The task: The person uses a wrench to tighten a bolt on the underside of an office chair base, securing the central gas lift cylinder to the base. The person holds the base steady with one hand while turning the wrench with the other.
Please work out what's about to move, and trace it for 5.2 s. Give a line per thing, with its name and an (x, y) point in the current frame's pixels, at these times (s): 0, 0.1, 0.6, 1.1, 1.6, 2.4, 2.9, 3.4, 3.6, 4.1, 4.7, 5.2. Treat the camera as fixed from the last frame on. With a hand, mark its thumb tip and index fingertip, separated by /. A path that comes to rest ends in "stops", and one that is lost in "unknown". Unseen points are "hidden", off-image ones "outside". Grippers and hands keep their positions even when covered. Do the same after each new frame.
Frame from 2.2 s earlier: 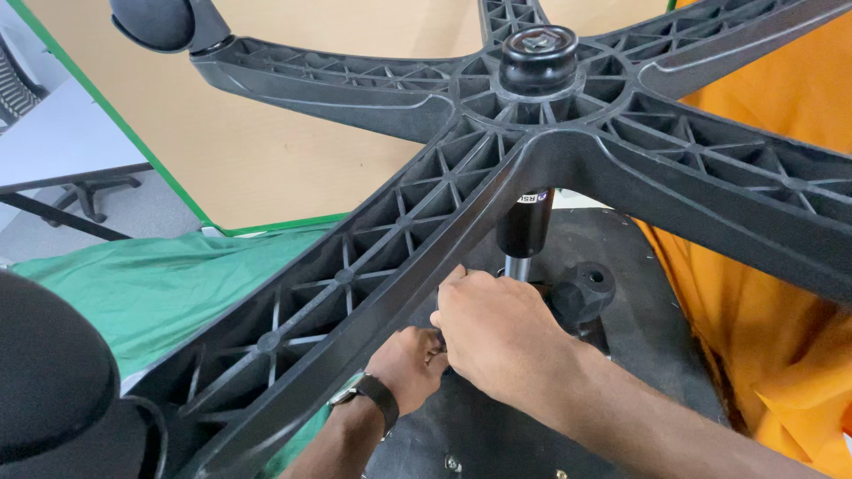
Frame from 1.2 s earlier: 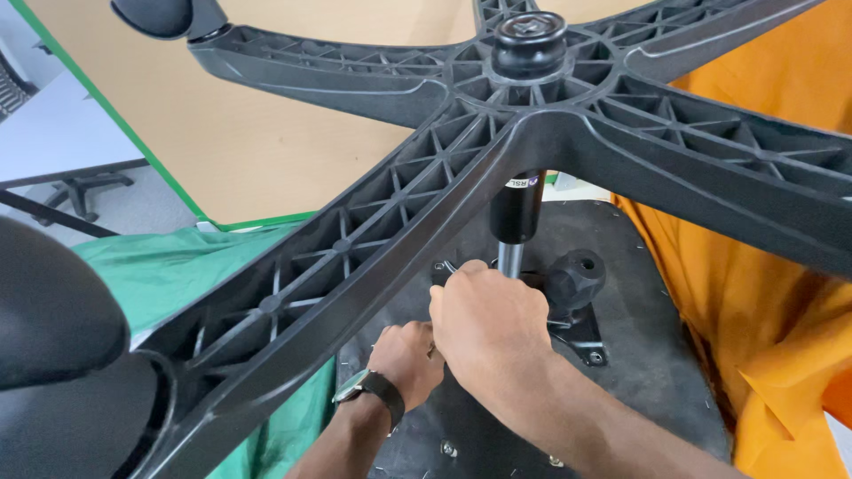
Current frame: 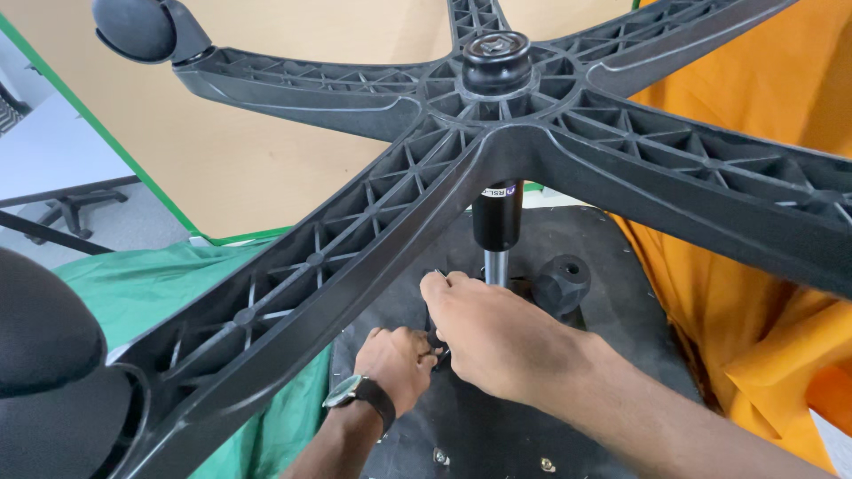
small metal wrench: (441, 351) (436, 345) (422, 341) (432, 342) (442, 343) (432, 350) (425, 355) (427, 347) (431, 345) (422, 347) (443, 343) (447, 348)
left hand: (433, 357)/(432, 358) (432, 357)/(428, 353) (436, 357)/(431, 356) (427, 353)/(433, 339) (430, 358)/(434, 357) (436, 364)/(433, 367) (430, 360)/(422, 354) (427, 368)/(426, 357) (428, 367)/(419, 363) (436, 359)/(433, 362) stops
right hand: (456, 338)/(445, 313) (452, 334)/(446, 314) (430, 333)/(437, 318) (421, 301)/(461, 284) (438, 280)/(475, 287) (444, 325)/(483, 342) (465, 359)/(441, 331) (433, 336)/(448, 313) (434, 326)/(454, 299) (430, 338)/(451, 300) (447, 312)/(492, 304) (458, 317)/(504, 322)

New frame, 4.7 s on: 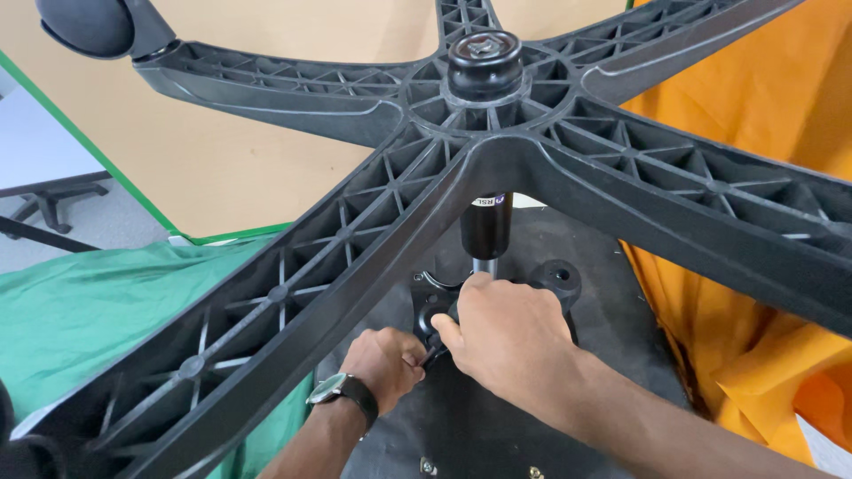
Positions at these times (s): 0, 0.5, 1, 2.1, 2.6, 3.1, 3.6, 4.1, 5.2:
small metal wrench: (434, 350) (437, 356) (445, 352) (411, 361) (418, 358) (424, 356) (430, 353) (423, 360) hidden
left hand: (419, 374)/(422, 361) (431, 367)/(425, 365) (423, 358)/(425, 364) (421, 368)/(421, 358) (411, 356)/(413, 359) (428, 372)/(423, 374) (421, 367)/(428, 367) (425, 369)/(428, 353) (433, 360)/(426, 353)
right hand: (438, 321)/(484, 312) (449, 327)/(497, 331) (464, 329)/(436, 295) (409, 339)/(443, 320) (397, 324)/(438, 322) (408, 334)/(451, 354) (435, 350)/(433, 328) (431, 342)/(414, 320) (409, 368)/(424, 360)

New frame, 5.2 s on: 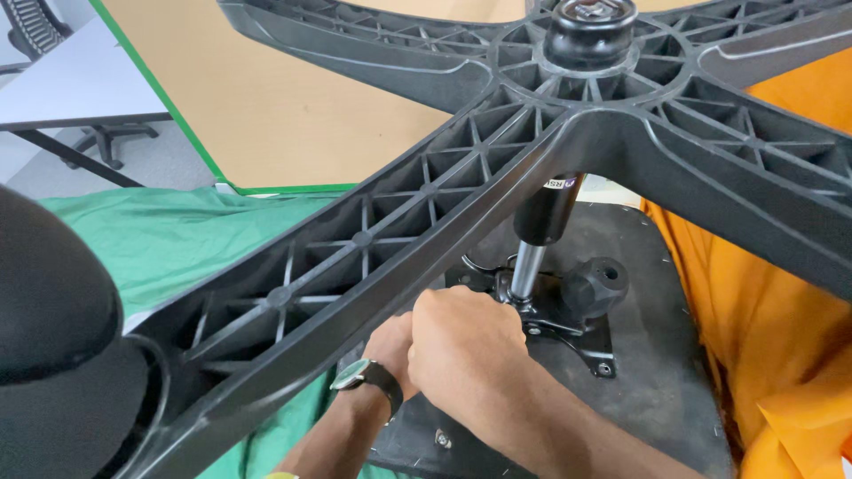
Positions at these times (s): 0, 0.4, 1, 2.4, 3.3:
left hand: (447, 346)/(440, 338) (443, 348)/(439, 350) (443, 348)/(442, 348) (359, 358)/(386, 320) (445, 354)/(437, 361)
right hand: (429, 351)/(443, 344) (440, 344)/(452, 343) (471, 313)/(464, 286) (445, 331)/(443, 317) (459, 353)/(478, 361)

